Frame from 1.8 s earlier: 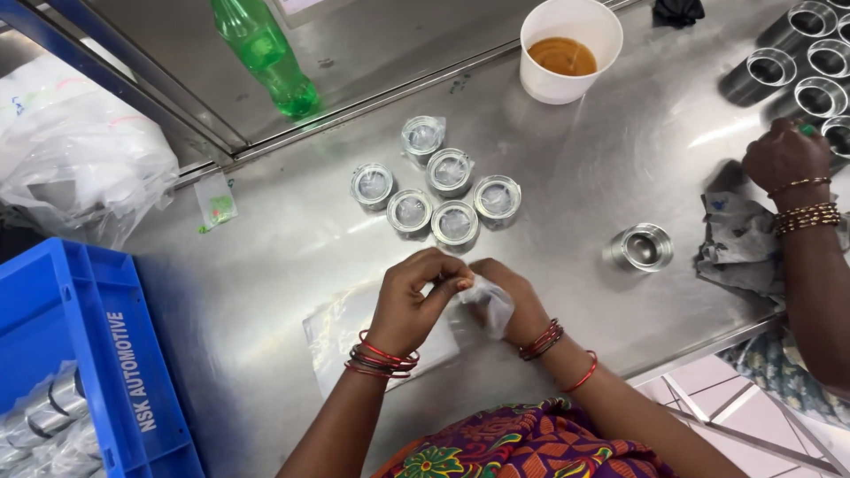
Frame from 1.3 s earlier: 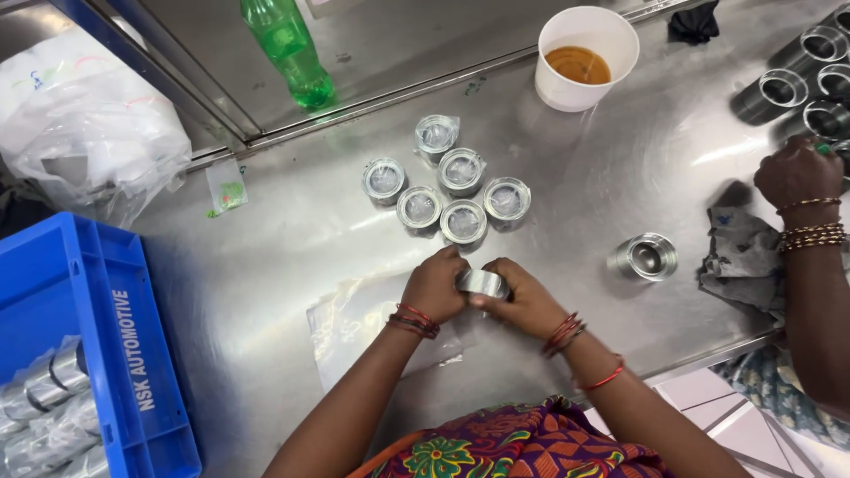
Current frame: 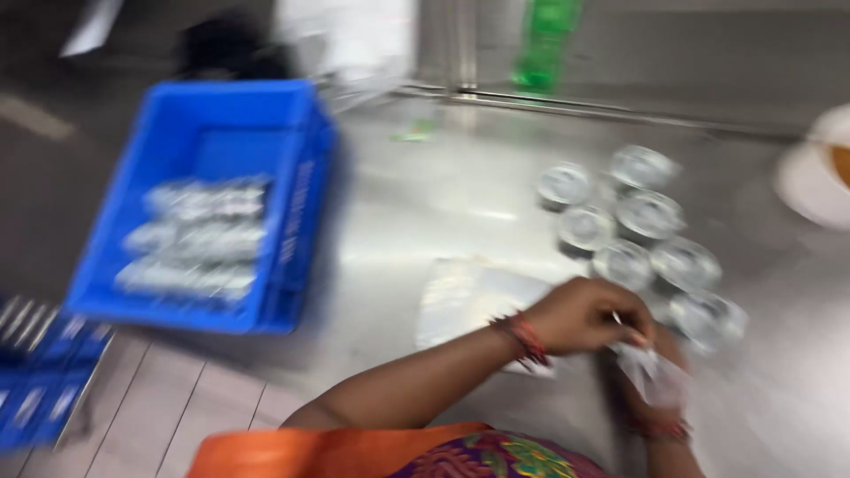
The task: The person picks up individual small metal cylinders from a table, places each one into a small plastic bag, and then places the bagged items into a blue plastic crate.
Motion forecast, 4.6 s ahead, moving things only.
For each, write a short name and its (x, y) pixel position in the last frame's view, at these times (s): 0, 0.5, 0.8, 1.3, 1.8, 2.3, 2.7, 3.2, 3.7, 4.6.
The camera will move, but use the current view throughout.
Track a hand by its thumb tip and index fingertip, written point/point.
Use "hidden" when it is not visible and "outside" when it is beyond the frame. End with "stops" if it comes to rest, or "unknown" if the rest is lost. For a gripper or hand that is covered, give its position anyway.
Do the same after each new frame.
small metal cylinder: (705, 320) (705, 320) (705, 320) (684, 312) (303, 218) (263, 206) (281, 203) hidden hidden hidden
small metal cylinder: (687, 368) (638, 343) (736, 322) (705, 311) (290, 218) (233, 203) hidden hidden hidden hidden
small clear plastic bag: (705, 320) (705, 320) (705, 320) (684, 312) (303, 218) hidden hidden hidden hidden hidden
left hand: (638, 347)/(641, 337) (612, 349)/(605, 327) (596, 334)/(590, 261) (413, 235)/(418, 208) (288, 211)/(298, 184) (261, 226)/(302, 194) (281, 221)/(303, 188) (339, 219)/(348, 185) (294, 220)/(281, 182) (566, 213)/(582, 185)
right hand: (612, 349)/(637, 330) (626, 359)/(631, 336) (720, 348)/(749, 333) (662, 332)/(733, 290) (315, 247)/(313, 190) (254, 220)/(251, 189) (282, 212)/(277, 168) (305, 234)/(314, 170) (349, 312)/(355, 272) (589, 290)/(630, 243)

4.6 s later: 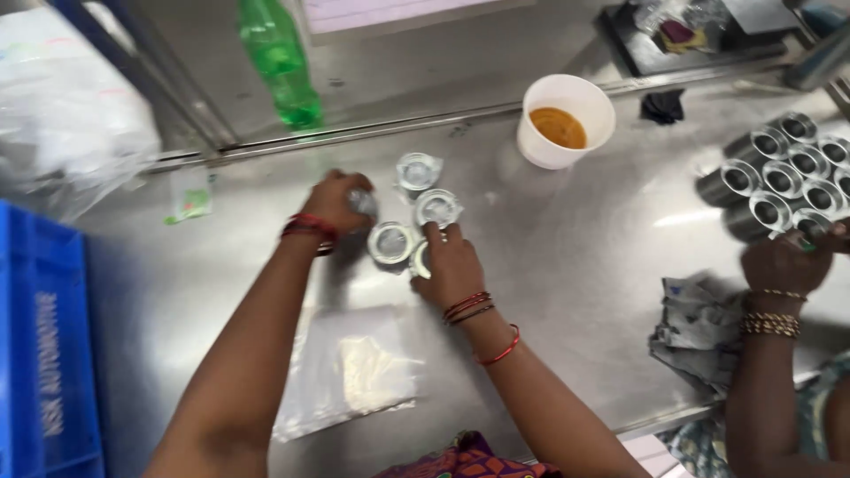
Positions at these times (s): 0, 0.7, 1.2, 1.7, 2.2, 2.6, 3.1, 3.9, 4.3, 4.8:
small metal cylinder: (360, 204) (307, 233) (260, 259) outside hidden hidden hidden hidden hidden hidden
small metal cylinder: (390, 243) (330, 254) (278, 264) outside hidden hidden hidden hidden hidden hidden
small metal cylinder: (422, 259) (417, 258) (311, 262) (5, 303) hidden hidden hidden hidden hidden hidden
small metal cylinder: hidden hidden (325, 265) outside hidden hidden hidden hidden hidden hidden
small metal cylinder: (436, 208) (436, 208) (436, 208) (436, 208) (436, 208) (413, 185) (426, 152) outside hidden hidden
small metal cylinder: (417, 173) (417, 173) (417, 173) (417, 173) (417, 173) (417, 173) (421, 145) outside hidden hidden
left hand: (370, 223)/(374, 193) (399, 252)/(414, 224) (277, 283)/(265, 234) outside outside/(13, 293) (11, 250)/(11, 241) (8, 240)/outside outside/(21, 267) outside/(55, 266) (134, 326)/(110, 291)
right hand: (416, 283)/(429, 229) (406, 278)/(426, 232) (292, 295)/(312, 237) outside outside/(2, 281) (383, 195)/(440, 157) (405, 178)/(429, 133) outside outside (436, 375)/(432, 339)

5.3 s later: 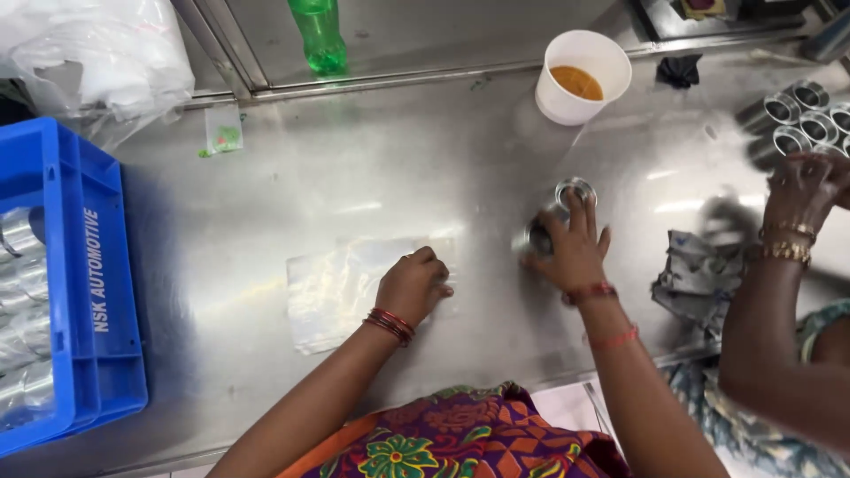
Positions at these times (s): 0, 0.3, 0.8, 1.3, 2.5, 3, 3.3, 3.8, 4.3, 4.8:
small metal cylinder: (538, 236) (530, 277) (507, 270) (486, 264) (405, 161) stops
small metal cylinder: (575, 195) (575, 195) (575, 195) (575, 195) hidden (471, 256) (506, 245) (447, 170) stops
small metal cylinder: hidden hidden (628, 150) (628, 150) (628, 150) (628, 150) (628, 150) (589, 172) (535, 206) (479, 241)
small clear plastic bag: hidden (436, 278) (477, 284) (485, 272) (473, 189) (473, 189) (473, 189) hidden hidden hidden
left hand: (447, 284)/(443, 280) (445, 271)/(445, 271) (481, 236)/(481, 232) (470, 267)/(470, 253) (486, 254)/(490, 244) (461, 263)/(456, 250) (462, 270)/(455, 250) (443, 276)/(440, 276) (466, 252)/(467, 248) (458, 272)/(454, 238)
right hand: (525, 265)/(538, 218) (518, 299)/(519, 247) (463, 306)/(472, 234) (488, 287)/(489, 260) (488, 307)/(481, 238) (478, 275)/(478, 262) (499, 253)/(505, 248) (563, 213)/(579, 164) (479, 267)/(479, 237) (465, 267)/(474, 255)

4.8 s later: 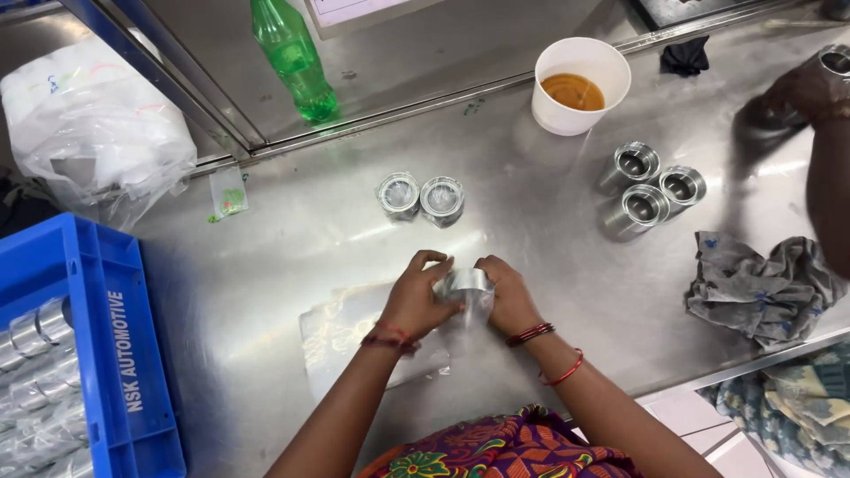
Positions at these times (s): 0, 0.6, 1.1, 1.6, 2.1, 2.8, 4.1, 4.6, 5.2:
small metal cylinder: (467, 283) (538, 230) (420, 202) stops
small metal cylinder: (632, 166) (632, 166) (632, 166) (632, 166) (632, 166) (632, 166) hidden (463, 298) (454, 227)
small metal cylinder: (639, 210) (639, 210) (583, 220) (531, 260) (472, 304) (482, 290) (413, 245) stops
small metal cylinder: hidden hidden (658, 140) (658, 140) (658, 140) (658, 140) (658, 140) (658, 140) (529, 232)
left hand: (462, 302)/(455, 268) (451, 318)/(445, 308) (469, 308)/(466, 305) (486, 296)/(485, 291) (471, 271)/(473, 267) (470, 303)/(470, 283) (470, 288)/(470, 282) (453, 300)/(454, 281) (445, 318)/(441, 314)
right hand: (471, 293)/(479, 279) (510, 265)/(537, 239) (567, 239)/(619, 191) (477, 336)/(466, 277) (456, 313)/(472, 277) (486, 305)/(495, 282) (471, 338)/(458, 273) (474, 312)/(475, 288) (524, 258)/(527, 200)

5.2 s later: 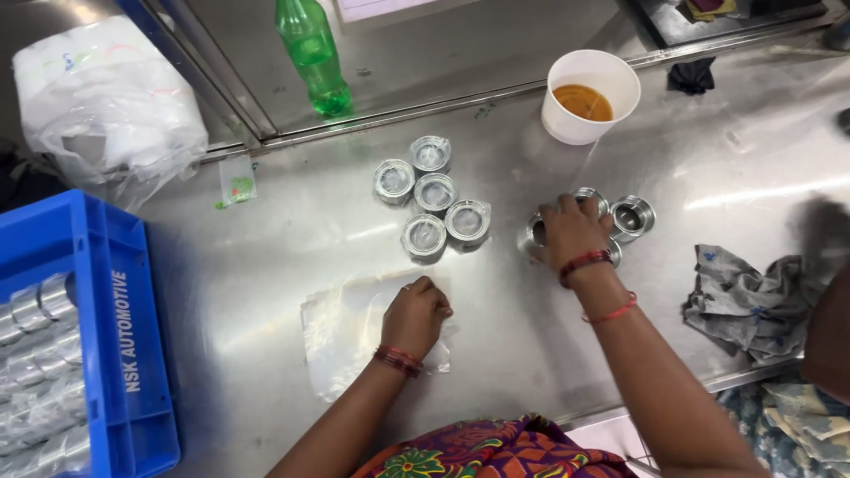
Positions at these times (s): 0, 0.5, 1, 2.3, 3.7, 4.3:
small metal cylinder: (610, 252) (610, 252) (610, 252) (530, 311) (520, 149) (520, 149)
small metal cylinder: (538, 232) (510, 256) (474, 286) (509, 247) stops
small metal cylinder: (590, 200) (590, 200) (590, 200) (590, 200) (572, 220) hidden
left hand: (448, 314)/(444, 310) (472, 300)/(474, 294) (464, 300)/(461, 274) (502, 310)/(504, 303) (454, 307)/(453, 306) (502, 306)/(501, 298)
right hand: (529, 260)/(535, 202) (487, 320)/(484, 274) (471, 297)/(484, 280) (510, 329)/(509, 286) (564, 246)/(572, 197) (488, 345)/(479, 292)

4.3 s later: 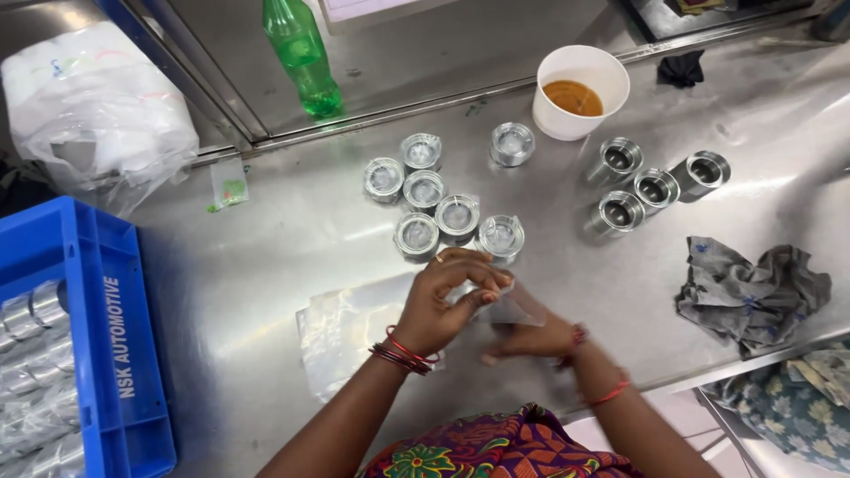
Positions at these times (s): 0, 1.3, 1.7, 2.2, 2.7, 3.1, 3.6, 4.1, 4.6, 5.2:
small metal cylinder: (616, 214) (612, 208) (517, 309) (502, 314) (479, 293) (478, 277) (474, 252) stops
small metal cylinder: (653, 190) (653, 190) (653, 190) (653, 190) (653, 190) (653, 190) (533, 300) (506, 402) (486, 399) hidden
left hand: (496, 298)/(496, 290) (467, 318)/(462, 313) (470, 316)/(469, 310) (468, 306)/(469, 301) (467, 309)/(460, 298) (450, 328)/(455, 323) (456, 323)/(453, 320) (471, 333)/(467, 326) (450, 319)/(447, 316) (467, 323)/(465, 319)
right hand: (485, 339)/(475, 286) (584, 237)/(613, 186) (517, 336)/(518, 278) (481, 317)/(488, 305) (475, 310)/(480, 292) (501, 304)/(489, 284) (524, 331)/(539, 279) (512, 317)/(513, 288) (508, 417)/(463, 376) (502, 309)/(511, 295)

